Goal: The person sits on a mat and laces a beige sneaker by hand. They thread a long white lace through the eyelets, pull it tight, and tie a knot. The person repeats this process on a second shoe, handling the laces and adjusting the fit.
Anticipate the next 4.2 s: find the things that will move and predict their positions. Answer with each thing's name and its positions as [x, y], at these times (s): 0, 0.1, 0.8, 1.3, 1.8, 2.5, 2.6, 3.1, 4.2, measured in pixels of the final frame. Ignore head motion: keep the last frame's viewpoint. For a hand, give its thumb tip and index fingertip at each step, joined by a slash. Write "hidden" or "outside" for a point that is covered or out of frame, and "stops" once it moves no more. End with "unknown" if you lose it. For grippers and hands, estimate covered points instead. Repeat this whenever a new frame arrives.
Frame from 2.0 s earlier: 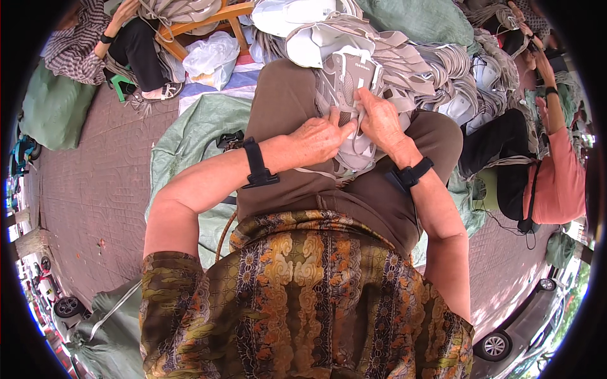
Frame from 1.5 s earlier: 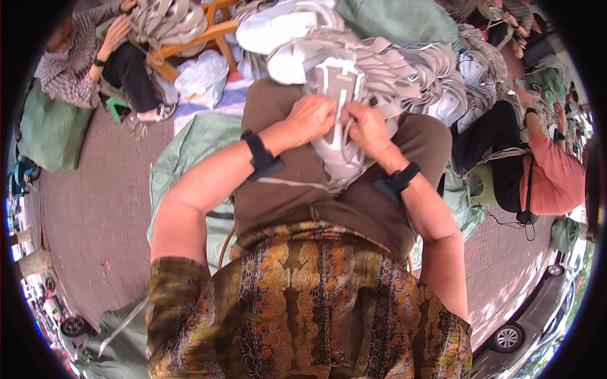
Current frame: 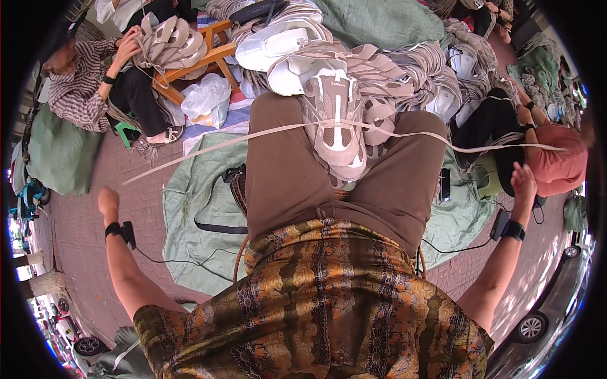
long flat off-white shoelace: [337, 122] [337, 122] [335, 124] [336, 121] [339, 121] [339, 119] [338, 118] [336, 119] [324, 116]
left hand: [110, 191]/[108, 190] [127, 177]/[125, 172] [309, 125]/[307, 123] [250, 140]/[252, 143] [206, 149]/[214, 144] [300, 136]/[302, 128] [296, 131]/[298, 127] [165, 143]/[167, 133] [99, 217]/[101, 222]
right hand: [522, 162]/[519, 157] [503, 161]/[499, 158] [384, 137]/[382, 133] [459, 147]/[459, 144] [491, 168]/[490, 165] [522, 194]/[522, 191] [527, 207]/[527, 202] [529, 238]/[531, 231] [527, 270]/[527, 265]

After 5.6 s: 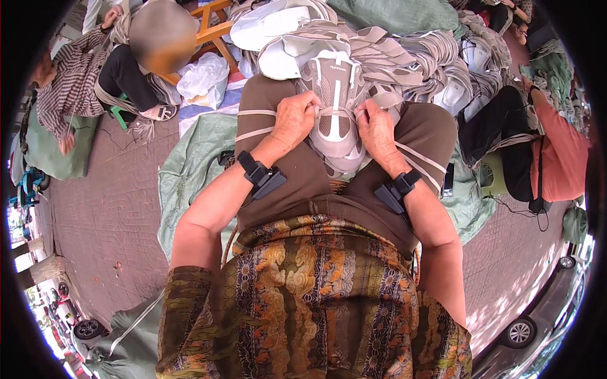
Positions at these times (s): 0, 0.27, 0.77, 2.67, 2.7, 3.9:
beige sneaker upper with white trim: [336, 111] [336, 112] [337, 111] [340, 120] [339, 120] [347, 129]
long flat off-white shoelace: [336, 112] [336, 113] [337, 113] [340, 125] [340, 125] [351, 132]
left hand: [311, 106]/[318, 102] [312, 109]/[318, 105] [314, 108]/[319, 104] [323, 118]/[321, 116] [323, 119]/[321, 116] [340, 124]/[335, 122]
right hand: [358, 110]/[362, 109] [358, 115]/[361, 112] [357, 107]/[357, 107] [359, 127]/[355, 119] [358, 127]/[355, 119] [349, 110]/[357, 108]

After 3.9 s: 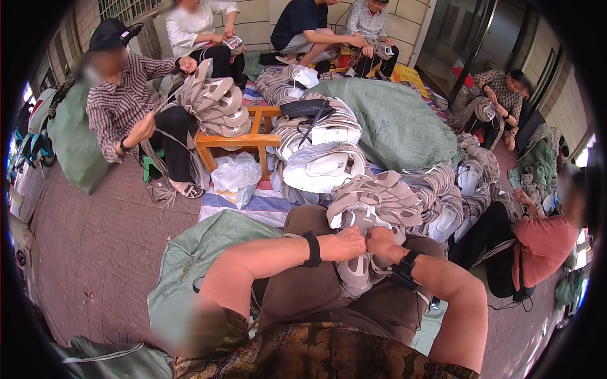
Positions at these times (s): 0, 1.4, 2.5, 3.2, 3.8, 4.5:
beige sneaker upper with white trim: [357, 256] [338, 240] [349, 249] [353, 248] stops
long flat off-white shoelace: [360, 259] [337, 246] [348, 251] [354, 251] stops
left hand: [353, 252]/[350, 250] [329, 245]/[330, 238] [353, 221]/[351, 227] [357, 218]/[358, 223] [359, 226]/[360, 227] [371, 227]/[373, 228]
right hand: [362, 241]/[368, 239] [337, 220]/[336, 221] [352, 219]/[349, 222] [361, 221]/[359, 223] [362, 224]/[363, 226] [358, 243]/[353, 235]

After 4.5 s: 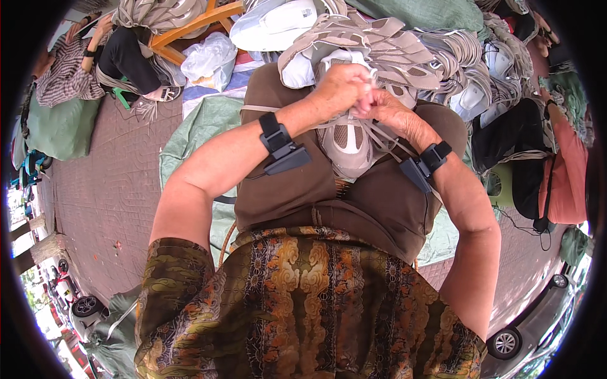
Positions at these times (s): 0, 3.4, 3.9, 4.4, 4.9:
long flat off-white shoelace: [351, 121] [355, 118] [353, 119] [368, 139] [367, 129]
left hand: [368, 87]/[372, 88] [323, 128]/[333, 117] [319, 135]/[323, 130] [332, 130]/[337, 126] [329, 127]/[333, 118]

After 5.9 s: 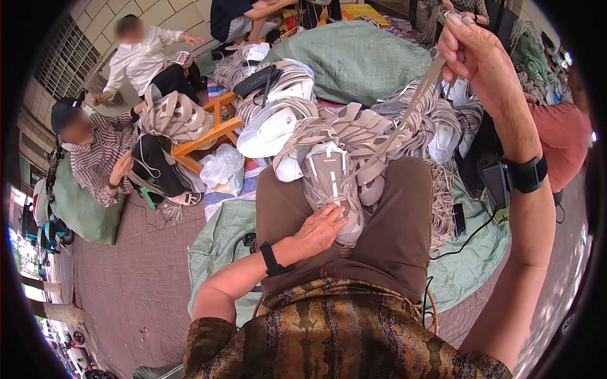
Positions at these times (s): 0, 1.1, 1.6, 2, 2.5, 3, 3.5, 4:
long flat off-white shoelace: [340, 194] [326, 204] [324, 208] [322, 210] [320, 213] [329, 204] [333, 203] [329, 206]
left hand: [333, 232]/[346, 220] [336, 231]/[348, 214] [333, 230]/[347, 213] [334, 231]/[347, 213] [335, 229]/[348, 214] [323, 204]/[327, 197] [330, 202]/[327, 202] [341, 226]/[346, 214]
right hand: [453, 16]/[454, 47] outside unknown

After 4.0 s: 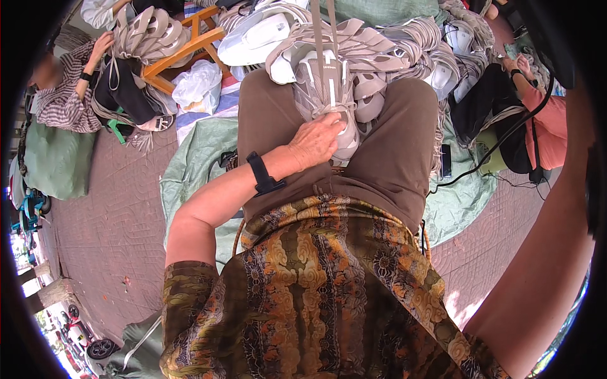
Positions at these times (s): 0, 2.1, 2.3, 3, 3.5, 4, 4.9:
left hand: [334, 140]/[341, 127] [221, 29]/[232, 38] [135, 76]/[142, 76] [311, 146]/[320, 129] [328, 145]/[343, 131] [330, 147]/[340, 134] [311, 122]/[317, 108]

